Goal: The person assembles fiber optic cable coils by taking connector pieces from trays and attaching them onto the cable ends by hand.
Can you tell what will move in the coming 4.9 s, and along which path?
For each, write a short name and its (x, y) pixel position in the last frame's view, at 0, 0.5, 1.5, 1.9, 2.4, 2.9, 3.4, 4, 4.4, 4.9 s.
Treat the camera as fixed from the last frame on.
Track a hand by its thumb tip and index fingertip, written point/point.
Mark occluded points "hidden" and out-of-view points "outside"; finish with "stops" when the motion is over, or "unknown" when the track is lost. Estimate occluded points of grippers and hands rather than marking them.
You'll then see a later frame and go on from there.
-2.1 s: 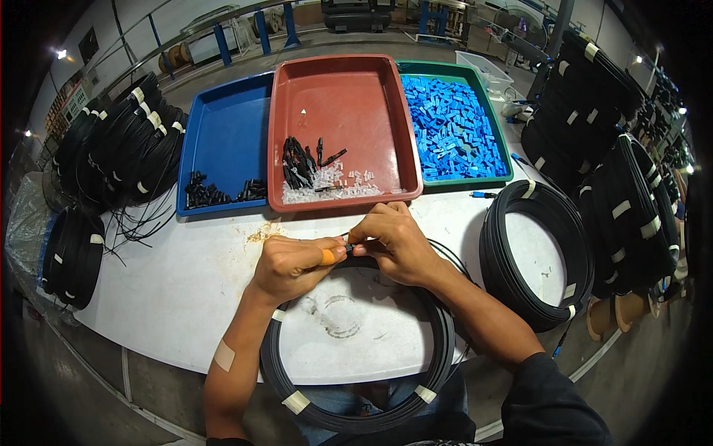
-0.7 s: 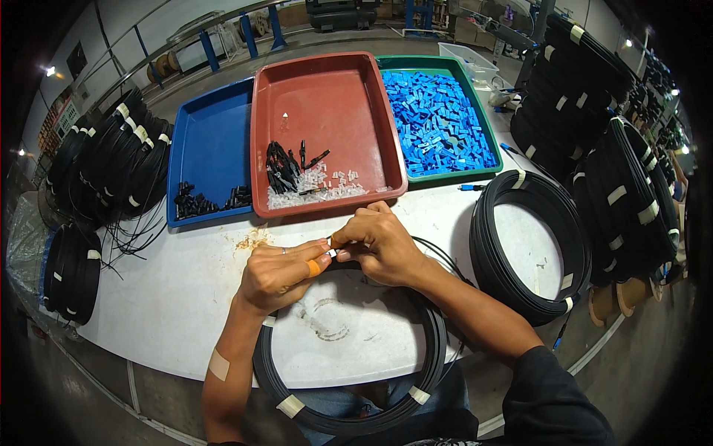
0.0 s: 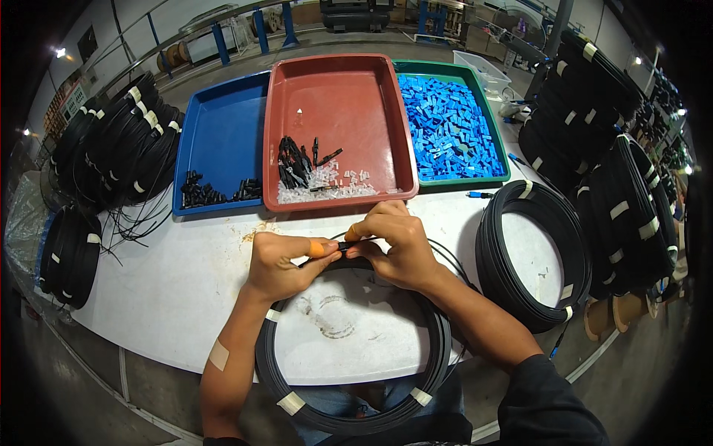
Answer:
blue-tipped fiber connector: (341, 246) (341, 245) (343, 252) (343, 249) (345, 245) (346, 251) (346, 250) (342, 248) (343, 253) (309, 220)
left hand: (335, 256)/(330, 251) (332, 256)/(331, 251) (335, 259)/(331, 263) (336, 257)/(335, 251) (337, 254)/(334, 247) (336, 256)/(336, 260) (337, 258)/(333, 258) (336, 257)/(332, 254) (334, 258)/(333, 263) (302, 228)/(299, 218)
right hand: (351, 251)/(352, 240) (350, 251)/(349, 238) (350, 255)/(348, 243) (358, 249)/(353, 242) (355, 250)/(354, 240) (355, 253)/(349, 243) (354, 249)/(352, 243) (354, 247)/(351, 240) (354, 251)/(348, 246) (370, 217)/(371, 217)

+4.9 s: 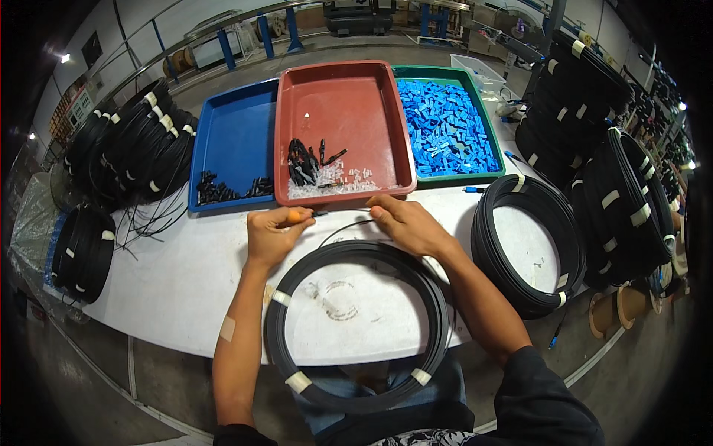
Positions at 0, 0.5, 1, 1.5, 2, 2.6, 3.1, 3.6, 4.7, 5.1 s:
black cable coil with blue connectors: (355, 326) (356, 322) (357, 324) (361, 326) (347, 337) (527, 238) (531, 248) (524, 242) (543, 225) (543, 225)
blue-tipped fiber connector: (315, 214) (274, 271) (273, 281) (272, 296) (268, 300) (451, 176) (480, 191) (478, 200) hidden hidden
left hand: (309, 221)/(307, 212) (270, 277)/(267, 273) (298, 317)/(269, 278) (278, 327)/(266, 295) (281, 329)/(268, 301) (455, 201)/(449, 169) (487, 210)/(477, 188) (485, 219)/(477, 197) (154, 321)/(160, 318) (87, 225)/(92, 223)
right hand: (370, 210)/(372, 211) (425, 268)/(427, 249) (412, 350)/(445, 301) (403, 375)/(446, 334) (405, 375)/(434, 356) (562, 304)/(589, 292) (559, 307)/(579, 300) (565, 300)/(585, 289) (182, 268)/(183, 260) (148, 140)/(167, 121)

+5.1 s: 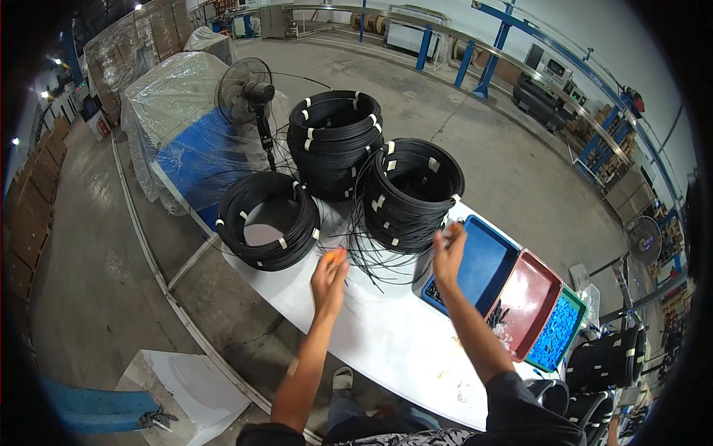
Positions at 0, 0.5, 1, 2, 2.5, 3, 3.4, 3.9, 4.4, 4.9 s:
black cable coil with bare ends: (419, 174) (411, 177) (423, 211) (448, 392) (444, 392) (453, 395) (445, 391) (457, 398) (456, 401) (452, 400)
left hand: (347, 264)/(338, 250) (396, 177)/(359, 166) (389, 237)/(364, 193) (413, 379)/(431, 366) (444, 366)/(461, 363) (420, 398)/(406, 379) (411, 374)/(408, 362) (435, 382)/(445, 362) (446, 366)/(468, 357) (456, 365)/(464, 354)
right hand: (434, 233)/(450, 225) (444, 172)/(459, 156) (463, 214)/(478, 184) (458, 419)/(467, 410) (458, 442)/(468, 425) (488, 371)/(492, 363) (469, 342)/(474, 333) (529, 331)/(533, 322) (545, 316)/(539, 308) (468, 344)/(468, 340)

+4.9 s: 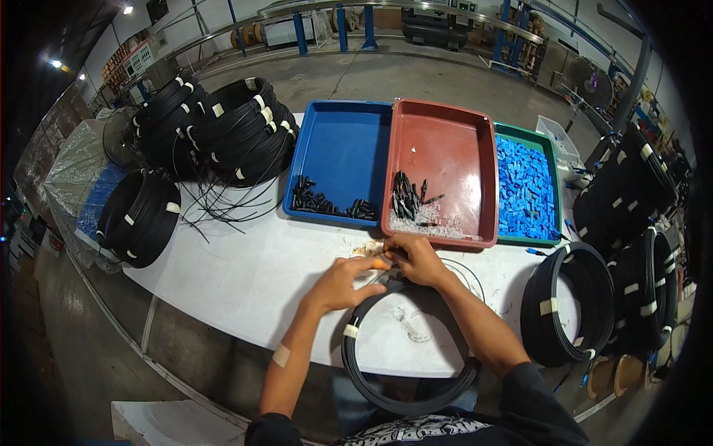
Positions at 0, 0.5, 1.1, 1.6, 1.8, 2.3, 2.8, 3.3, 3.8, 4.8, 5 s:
short black connector boot: hidden hidden hidden hidden hidden (346, 203) (391, 236) (401, 248) stops
left hand: (379, 289)/(384, 268) (315, 212)/(325, 205) (319, 206)/(325, 203) (337, 209)/(341, 201) (343, 212)/(347, 204) (344, 210)/(344, 204) (389, 238)/(393, 234) (398, 253)/(399, 243) stops
right hand: (389, 254)/(387, 248) (395, 264)/(389, 257) (399, 268)/(395, 261) (397, 270)/(395, 262) (397, 269)/(395, 262) (397, 267)/(395, 262) (414, 255)/(412, 253) (428, 254)/(429, 250) (426, 257)/(425, 255) stops

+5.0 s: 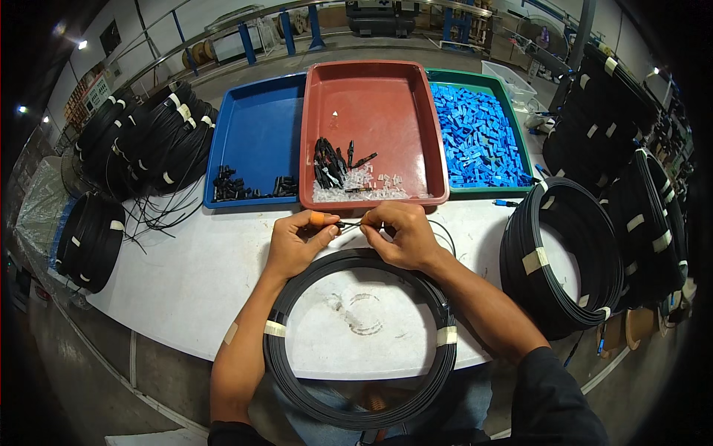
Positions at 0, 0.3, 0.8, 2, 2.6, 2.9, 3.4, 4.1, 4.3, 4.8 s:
long black connector body: hidden hidden hidden (374, 135) (374, 135) (374, 135) (374, 135) (399, 147) (398, 156) (348, 117)
left hand: (334, 231)/(335, 220) (335, 230)/(337, 220) (340, 237)/(340, 224) (320, 234)/(326, 217) (329, 175)/(343, 170) (331, 177)/(347, 174) (336, 161)/(338, 156) (377, 180)/(388, 170) (382, 175)/(390, 170) (328, 142)/(330, 133)
right hand: (367, 229)/(367, 226) (369, 232)/(368, 228) (363, 232)/(357, 224) (360, 250)/(356, 239) stops

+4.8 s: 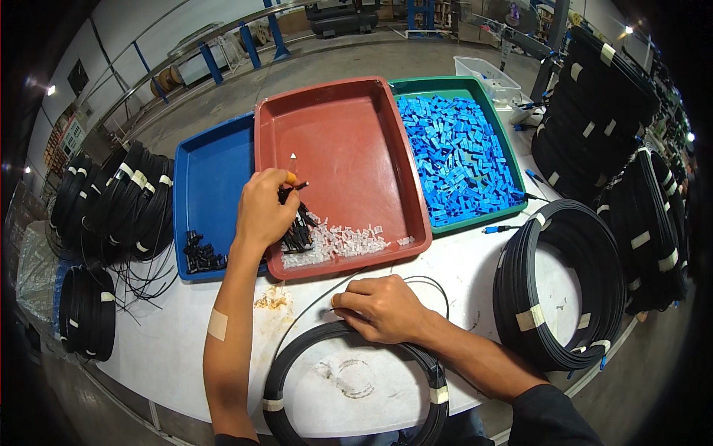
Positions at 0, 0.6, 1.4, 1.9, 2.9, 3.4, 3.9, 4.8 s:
long black connector body: hidden (305, 285) hidden hidden (314, 306) (319, 302) (298, 302) (299, 315)
long black connector body: (296, 187) (279, 306) hidden hidden (295, 344) (302, 337) (302, 332) (308, 351)
left hand: (290, 194)/(291, 182) (309, 279)/(293, 258) (323, 301)/(323, 290) (321, 298)/(319, 279) (313, 295)/(311, 283) (321, 302)/(313, 270) (314, 296)/(301, 282) (327, 305)/(315, 298)
right hand: (344, 315)/(340, 305) (343, 299)/(337, 290) (347, 299)/(339, 292) (354, 296)/(343, 287) (344, 294)/(338, 286) (348, 291)/(339, 282) (344, 298)/(333, 283) (349, 299)/(344, 302)

